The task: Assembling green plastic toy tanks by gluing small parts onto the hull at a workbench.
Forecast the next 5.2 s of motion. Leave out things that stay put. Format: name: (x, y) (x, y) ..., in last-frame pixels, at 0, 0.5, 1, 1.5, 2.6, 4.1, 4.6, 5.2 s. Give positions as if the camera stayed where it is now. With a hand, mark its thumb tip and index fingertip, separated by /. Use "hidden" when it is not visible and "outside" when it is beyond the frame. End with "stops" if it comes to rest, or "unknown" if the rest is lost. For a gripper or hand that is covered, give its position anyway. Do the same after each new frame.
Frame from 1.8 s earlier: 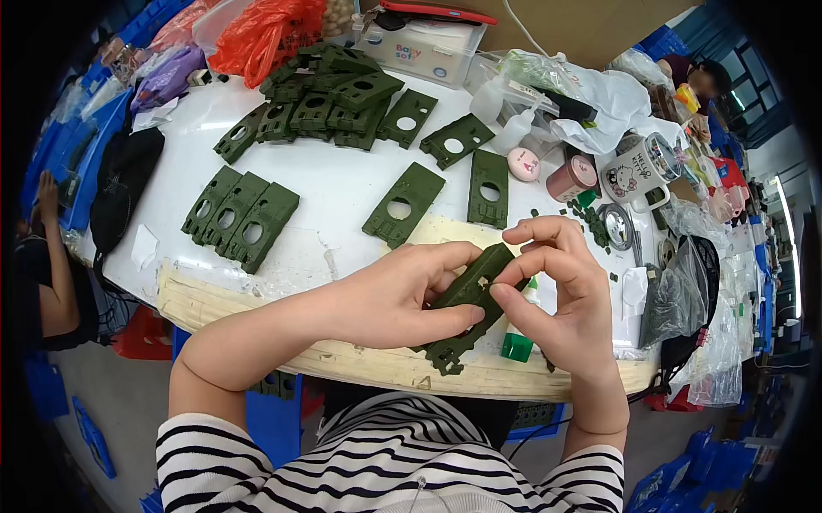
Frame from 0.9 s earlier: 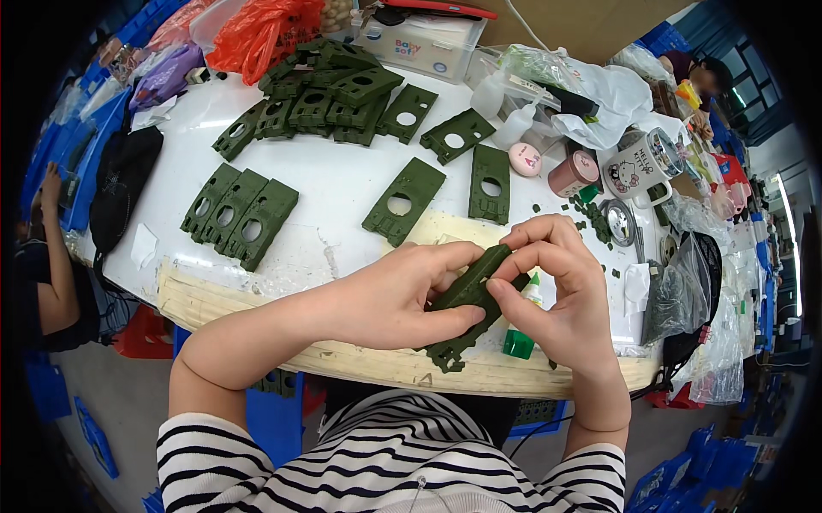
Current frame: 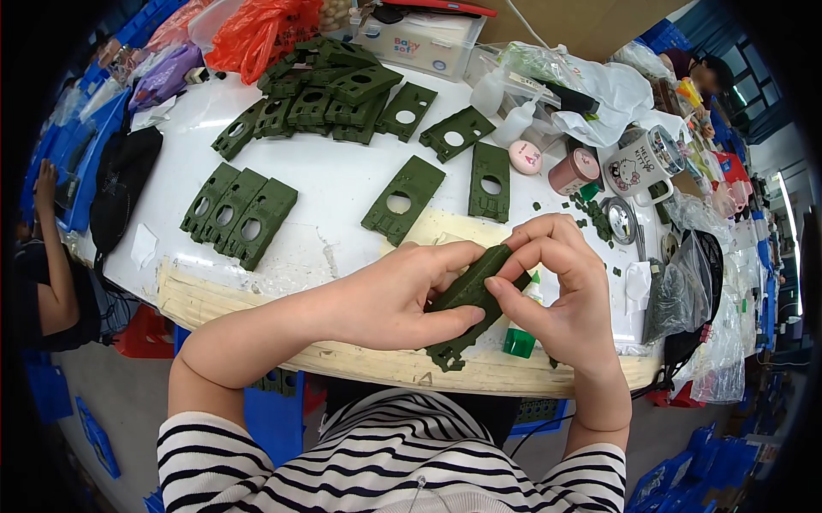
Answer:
green plastic tank hull: (467, 303) (474, 307) (506, 233) (451, 181) (461, 197) (482, 247) (495, 282) (481, 294)
left hand: (473, 317)/(498, 271) (470, 325)/(502, 287) (484, 268)/(499, 179) (469, 238)/(457, 124) (472, 254)/(475, 158) (472, 282)/(486, 193) (478, 315)/(502, 232) (489, 322)/(506, 240)
right hand: (496, 286)/(514, 278) (498, 338)/(512, 251) (520, 303)/(559, 206) (488, 337)/(488, 329) (481, 338)/(488, 329) (585, 252)/(584, 238) (528, 273)/(528, 263) (480, 285)/(491, 274)

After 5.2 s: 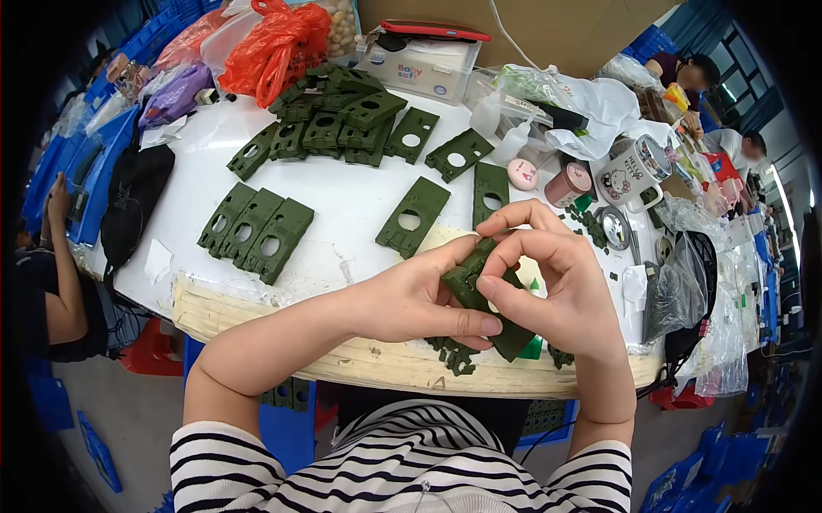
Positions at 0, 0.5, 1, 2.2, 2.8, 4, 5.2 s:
green plastic tank hull: (488, 298) (485, 294) (486, 292) (490, 331) (475, 355) (473, 253) (446, 226)
small green plastic hatch piece: hidden hidden hidden hidden hidden (530, 265) (499, 236)
left hand: (497, 322)/(508, 250) (491, 321)/(502, 245) (494, 322)/(504, 245) (486, 358)/(519, 305) (473, 367)/(509, 340) (494, 293)/(498, 218) (480, 266)/(478, 197)
right hand: (488, 289)/(497, 279) (490, 288)/(501, 280) (491, 286)/(503, 278) (497, 312)/(493, 257) (505, 381)/(477, 282) (561, 332)/(571, 327) (533, 246)/(532, 234)

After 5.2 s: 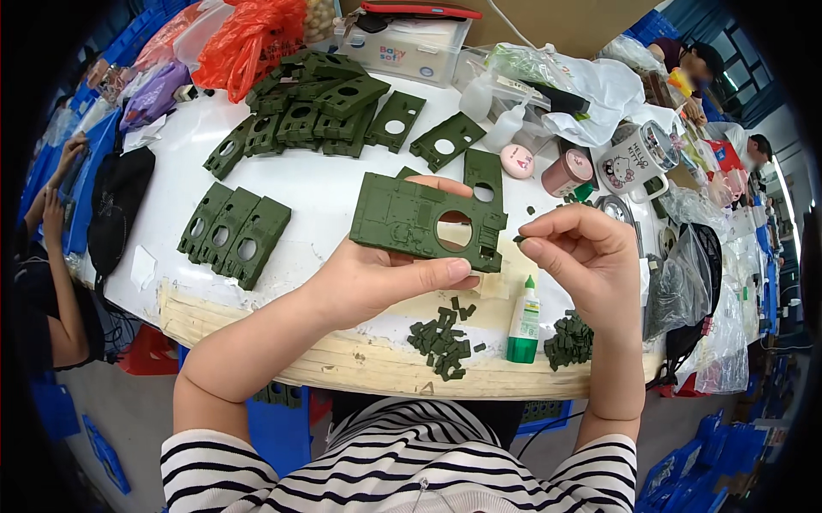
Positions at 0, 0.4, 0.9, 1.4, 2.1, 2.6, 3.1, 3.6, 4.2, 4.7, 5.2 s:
green plastic tank hull: (429, 224) (432, 226) (435, 231) (434, 233) (435, 235) (432, 224) (427, 224) (424, 220) (420, 218) (426, 213) (460, 284)
small green plastic hatch piece: (519, 239) (510, 253) (499, 275) (488, 280) (486, 280) (483, 266) (482, 262) (479, 259) (475, 258) (478, 257) hidden
left hand: (466, 271)/(466, 190) (465, 272)/(469, 194) (468, 281)/(472, 208) (468, 283)/(473, 209) (469, 287)/(473, 213) (462, 273)/(468, 201) (466, 273)/(462, 196) (457, 267)/(457, 188) (451, 266)/(458, 187) (452, 258)/(459, 185) (461, 315)/(488, 303)
right hand: (527, 246)/(527, 232) (521, 261)/(522, 252) (505, 285)/(509, 273) (498, 288)/(506, 278) (497, 289)/(510, 279) (500, 286)/(506, 262) (492, 279)/(503, 257) (493, 278)/(494, 259) (488, 280)/(484, 259) (486, 285)/(492, 249) (497, 258)/(495, 205)

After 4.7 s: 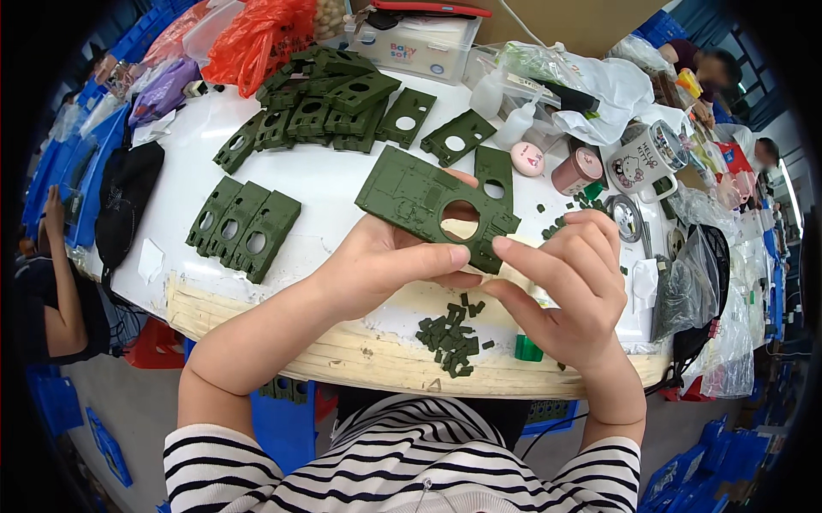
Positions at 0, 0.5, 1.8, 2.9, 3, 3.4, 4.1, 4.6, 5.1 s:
green plastic tank hull: (437, 208) (469, 280) (342, 173) (350, 199) stops
green plastic tank hull: (266, 236) (266, 236) (266, 236) (266, 236) (266, 236) (270, 235) (278, 248) (396, 142) (493, 217)
left hand: (462, 252)/(469, 181) (470, 310)/(497, 299) (339, 207)/(335, 137) (279, 249)/(248, 232) (275, 262)/(237, 244) (263, 257)/(236, 252) (282, 259)/(247, 239) (413, 194)/(394, 106) (489, 242)/(488, 215)
right hand: (495, 281)/(502, 244) (507, 254)/(505, 201) (527, 236)/(527, 205) (585, 213)/(577, 194) (605, 203)/(597, 184) (578, 213)/(582, 210) (558, 223)/(562, 216) (578, 199)/(569, 185) (555, 238)/(551, 217)

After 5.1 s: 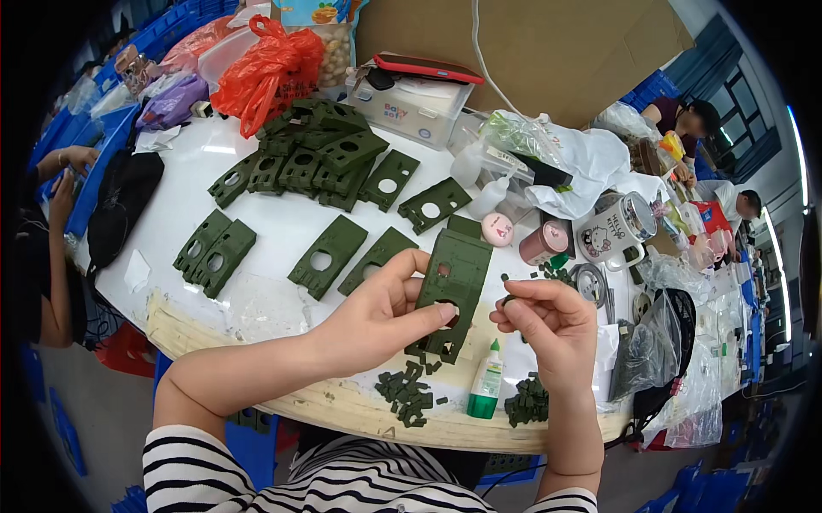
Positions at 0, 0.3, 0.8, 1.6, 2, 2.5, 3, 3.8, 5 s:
green plastic tank hull: (451, 290) (455, 303) (451, 344) (452, 363) (452, 364) (452, 364) (460, 339) (463, 316) (458, 343)
small round green plastic cover: (506, 301) (493, 306) (498, 322) (477, 341) (473, 342) (472, 341) (470, 314) (464, 295) hidden
left hand: (447, 309)/(450, 283) (450, 315)/(456, 288) (459, 354)/(463, 325) (454, 374)/(466, 346) (453, 377)/(464, 347) (455, 377)/(469, 348) (458, 354)/(472, 319) (460, 331)/(466, 302) (456, 357)/(468, 330)
right hand: (510, 308)/(508, 289) (500, 310)/(496, 292) (499, 336)/(504, 320) (483, 350)/(493, 342) (484, 349)/(494, 341) (483, 348)/(494, 339) (489, 340)/(484, 315) (501, 335)/(509, 322) (480, 330)/(491, 328)

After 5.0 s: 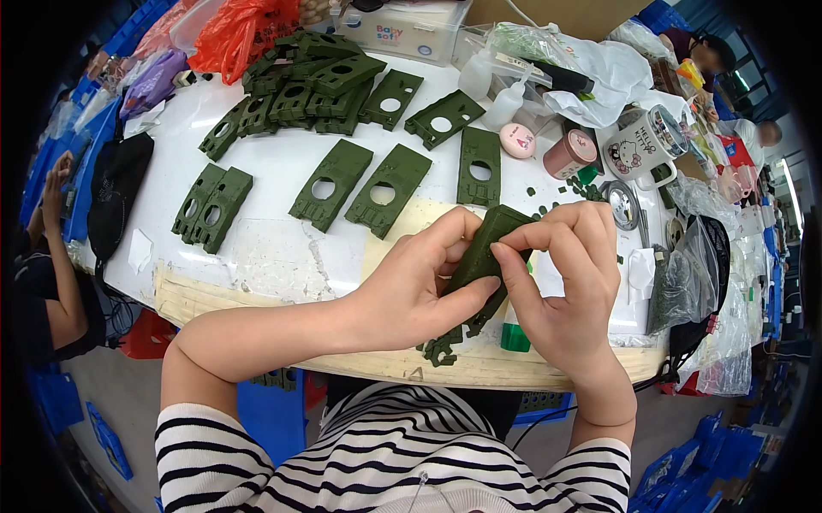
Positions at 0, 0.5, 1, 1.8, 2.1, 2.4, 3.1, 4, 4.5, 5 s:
green plastic tank hull: (485, 267) (488, 268) (490, 263) (462, 193) (461, 195) (469, 198) (470, 183) (503, 226) (492, 173) (501, 229)
small green plastic hatch piece: hidden hidden hidden hidden hidden (516, 297) (534, 229) (564, 216) (550, 224) (594, 217)
left hand: (485, 284)/(496, 251) (490, 286)/(501, 250) (491, 278)/(499, 243) (462, 197)/(466, 160) (460, 196)/(465, 164) (462, 191)/(471, 164) (457, 195)/(465, 163) (460, 177)/(508, 187) (481, 225)/(468, 122) (488, 210)/(517, 196)
right hand: (510, 250)/(522, 245) (515, 247)/(527, 240) (522, 257)/(507, 235) (477, 334)/(488, 325) (479, 341)/(482, 333) (536, 304)/(523, 289) (537, 235)/(531, 218) (569, 224)/(565, 211) (550, 231)/(547, 222) (596, 222)/(598, 214)

